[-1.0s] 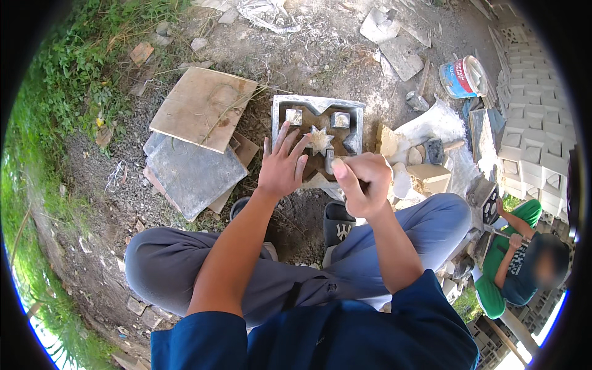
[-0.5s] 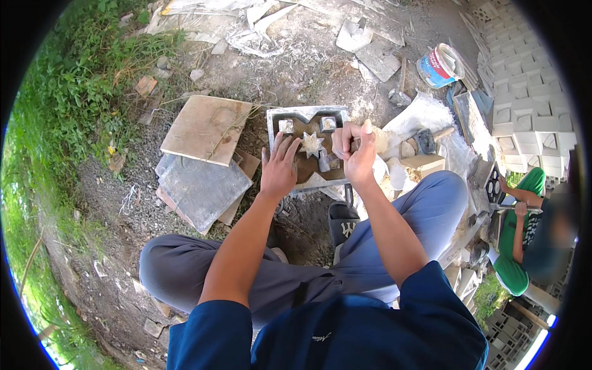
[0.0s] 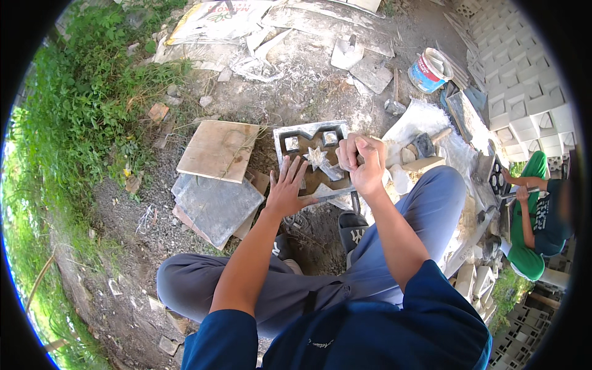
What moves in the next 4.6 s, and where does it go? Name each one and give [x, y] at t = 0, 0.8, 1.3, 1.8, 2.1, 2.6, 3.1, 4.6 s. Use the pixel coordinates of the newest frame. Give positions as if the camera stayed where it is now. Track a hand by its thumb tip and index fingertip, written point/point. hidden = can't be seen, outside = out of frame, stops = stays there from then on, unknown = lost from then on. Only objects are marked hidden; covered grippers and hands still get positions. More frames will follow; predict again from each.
wooden-handled tamping hammer: [346, 165] [335, 164] [333, 165] [323, 169] [316, 163] [302, 160] [293, 152] [313, 163]
left hand: [317, 200]/[306, 160] [314, 202]/[309, 161] [315, 204]/[301, 160] [309, 205]/[289, 160] unknown
right hand: [362, 138]/[354, 162] [343, 147]/[341, 170] [341, 150]/[340, 174] [329, 153]/[331, 176] [324, 143]/[323, 167] [304, 139]/[311, 164] [283, 135]/[300, 162] [334, 148]/[325, 171]

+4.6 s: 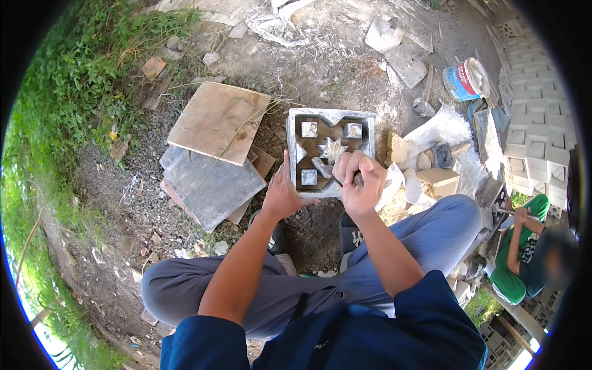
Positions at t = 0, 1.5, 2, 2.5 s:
wooden-handled tamping hammer: [340, 173] [350, 185] [337, 192] [319, 194]
left hand: [319, 202]/[284, 149] [318, 200]/[285, 147] [320, 199]/[285, 148] [340, 177]/[333, 180]
right hand: [373, 165]/[351, 182] [334, 182]/[354, 198] [317, 182]/[331, 197] [411, 173]/[363, 166]

